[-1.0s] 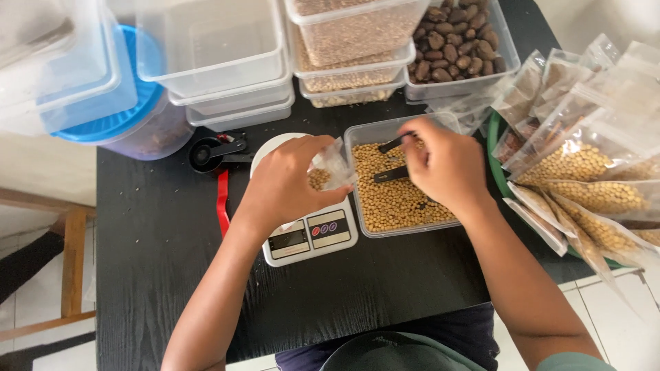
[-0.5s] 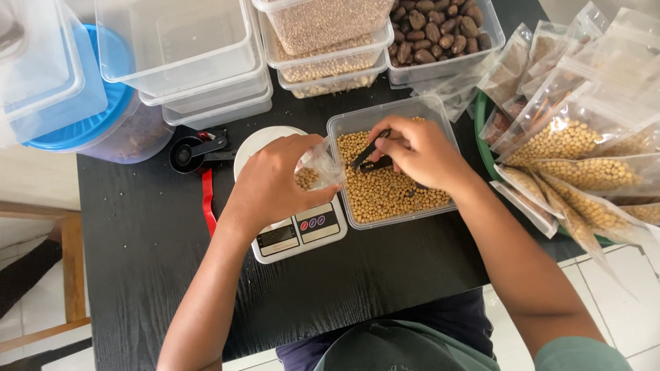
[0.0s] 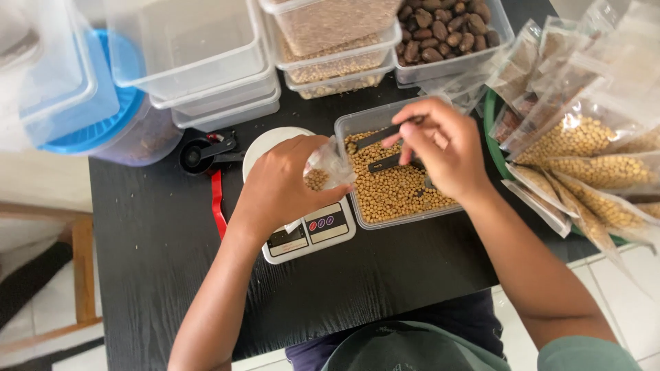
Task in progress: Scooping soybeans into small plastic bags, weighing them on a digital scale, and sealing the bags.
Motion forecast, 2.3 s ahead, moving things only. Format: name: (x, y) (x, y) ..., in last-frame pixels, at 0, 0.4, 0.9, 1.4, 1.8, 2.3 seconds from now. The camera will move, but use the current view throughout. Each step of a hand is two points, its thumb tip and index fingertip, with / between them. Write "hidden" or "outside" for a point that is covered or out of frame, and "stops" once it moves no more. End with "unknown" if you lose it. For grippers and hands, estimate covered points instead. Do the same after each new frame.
small clear plastic bag of soybeans: (325, 170) (317, 169) (277, 160) (276, 152) (265, 169) (262, 162)
small black measuring spoon: (379, 135) (369, 140) (367, 137) (365, 140) (366, 142) (376, 139)
left hand: (347, 192)/(329, 143) (334, 195)/(326, 142) (285, 198)/(316, 158) (277, 198)/(319, 163) (274, 168)/(272, 150) (245, 172)/(247, 174)
right hand: (405, 127)/(394, 122) (400, 143)/(390, 138) (397, 129)/(387, 128) (386, 132)/(376, 130) (383, 134)/(379, 127) (387, 131)/(374, 136)

